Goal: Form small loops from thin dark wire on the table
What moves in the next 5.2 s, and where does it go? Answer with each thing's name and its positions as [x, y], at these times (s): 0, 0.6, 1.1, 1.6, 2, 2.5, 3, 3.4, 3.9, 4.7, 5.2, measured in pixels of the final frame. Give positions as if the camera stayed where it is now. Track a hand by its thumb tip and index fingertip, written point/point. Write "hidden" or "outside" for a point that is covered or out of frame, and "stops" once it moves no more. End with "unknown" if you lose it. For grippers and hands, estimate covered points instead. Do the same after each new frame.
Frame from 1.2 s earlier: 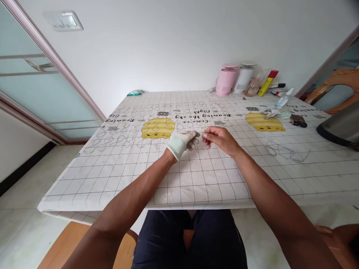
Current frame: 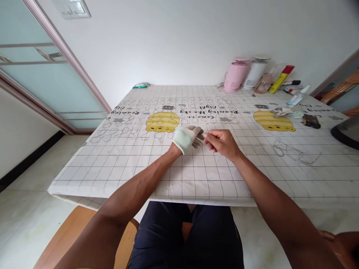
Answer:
thin dark wire: [204, 134] [207, 130] [206, 128] [203, 132] [204, 130] [206, 129] [206, 127] [207, 129] [208, 128] [215, 120] [206, 126]
left hand: [202, 128]/[203, 134] [206, 130]/[205, 136] [201, 126]/[202, 131] [202, 129]/[205, 131] [202, 128]/[206, 130] [203, 127]/[206, 130] [200, 129]/[204, 131] [201, 130]/[204, 134] [200, 128]/[203, 131] [195, 113]/[197, 121] [203, 123]/[205, 125]
right hand: [204, 133]/[207, 144] [214, 124]/[210, 128] [213, 124]/[209, 131] [203, 129]/[203, 136] [206, 128]/[206, 133] [206, 129]/[207, 136] [214, 122]/[209, 125] [214, 126]/[209, 131] [218, 125]/[214, 130] [222, 120]/[218, 122] [211, 125]/[207, 129]

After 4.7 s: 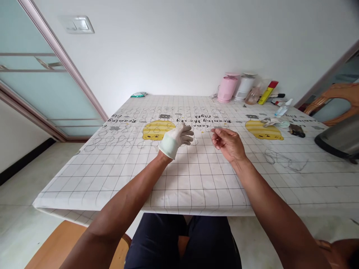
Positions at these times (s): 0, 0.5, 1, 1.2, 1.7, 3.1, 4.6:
thin dark wire: [209, 130] [201, 135] [201, 138] stops
left hand: [190, 124]/[193, 130] [198, 133]/[200, 134] [199, 136]/[200, 139] [200, 137]/[198, 141] [199, 137]/[197, 141] [199, 137]/[197, 141] [201, 140]/[200, 143]
right hand: [215, 130]/[212, 132] [205, 135]/[202, 138] [202, 139]/[202, 141] [201, 140]/[202, 139] [201, 139]/[201, 139] [202, 141]/[197, 139] [204, 142]/[198, 144]

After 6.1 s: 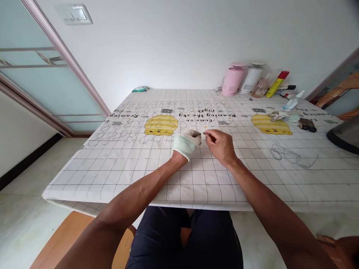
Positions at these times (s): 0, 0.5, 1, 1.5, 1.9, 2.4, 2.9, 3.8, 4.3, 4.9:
thin dark wire: [203, 134] [200, 133] [201, 133] [197, 137] [199, 136] [202, 135] [212, 134] [208, 133] [216, 136] [291, 152]
left hand: [198, 137]/[203, 136] [196, 136]/[201, 139] [194, 135]/[198, 139] [193, 134]/[196, 139] [198, 135]/[198, 143] [198, 135]/[199, 142] [190, 127]/[192, 132] [189, 126]/[192, 132] [191, 128]/[193, 132] [192, 129]/[194, 135]
right hand: [209, 135]/[202, 136] [206, 133]/[201, 134] [210, 128]/[207, 134] [200, 137]/[198, 141] [200, 137]/[199, 140] [204, 133]/[203, 141] [213, 134]/[213, 138] [210, 133]/[211, 136] [217, 135]/[215, 140] [290, 154]/[282, 154]

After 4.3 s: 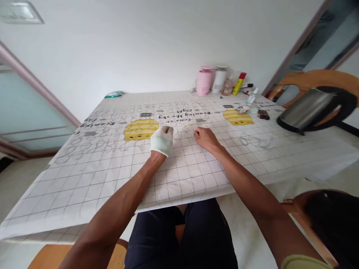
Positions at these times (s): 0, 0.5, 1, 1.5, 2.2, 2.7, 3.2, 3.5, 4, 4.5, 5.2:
thin dark wire: [194, 133] [253, 138] [258, 146] stops
thin dark wire: [260, 142] [260, 142] [260, 142] [260, 142] [260, 142] [260, 144] [267, 125] [208, 133] [183, 135] [175, 131] [172, 128]
right hand: [196, 133]/[195, 137] [253, 140]/[249, 141] [240, 157]/[235, 152] [256, 153]/[255, 151] [268, 146]/[266, 146] [255, 141]/[257, 141] [261, 119]/[263, 121] [216, 133]/[211, 134] [194, 138]/[187, 140] [185, 134]/[182, 127] [181, 125]/[181, 129]

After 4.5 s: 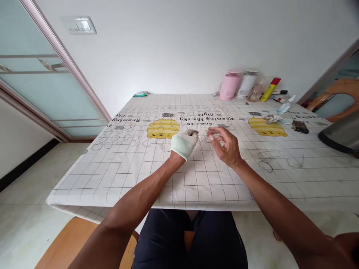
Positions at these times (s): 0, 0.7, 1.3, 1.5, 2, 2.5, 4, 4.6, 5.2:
left hand: [195, 134]/[199, 134] [196, 131]/[198, 131] [201, 132]/[202, 136] [203, 133]/[203, 139] [207, 136]/[205, 140] [205, 133]/[205, 136] [201, 138]/[201, 138] [203, 138]/[202, 136] [206, 139]/[204, 144]
right hand: [210, 138]/[208, 131] [206, 129]/[205, 132] [205, 130]/[201, 130] [208, 128]/[203, 130] [218, 123]/[211, 129] [216, 124]/[211, 130] [204, 137]/[208, 143] [205, 137]/[208, 143] [209, 131]/[203, 136]

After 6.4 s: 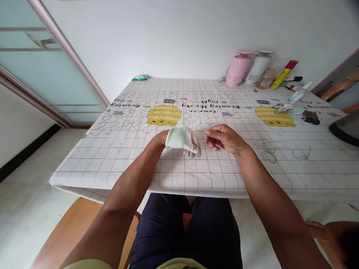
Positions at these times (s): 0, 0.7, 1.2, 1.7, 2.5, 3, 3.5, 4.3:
thin dark wire: [202, 134] [214, 115] [207, 117] [204, 116] [206, 114] [206, 122] [207, 123] [205, 125]
left hand: [200, 136]/[200, 134] [197, 107]/[201, 129] [205, 115]/[207, 114] [202, 114]/[205, 112] [204, 115]/[204, 119] [205, 123]/[204, 128] [206, 129]/[206, 134] [204, 132]/[205, 136]
right hand: [205, 133]/[207, 143] [226, 113]/[216, 115] [218, 114]/[208, 117] [212, 113]/[208, 118] [221, 111]/[211, 118] [208, 120]/[207, 122] [207, 122]/[206, 119] [210, 129]/[202, 122]

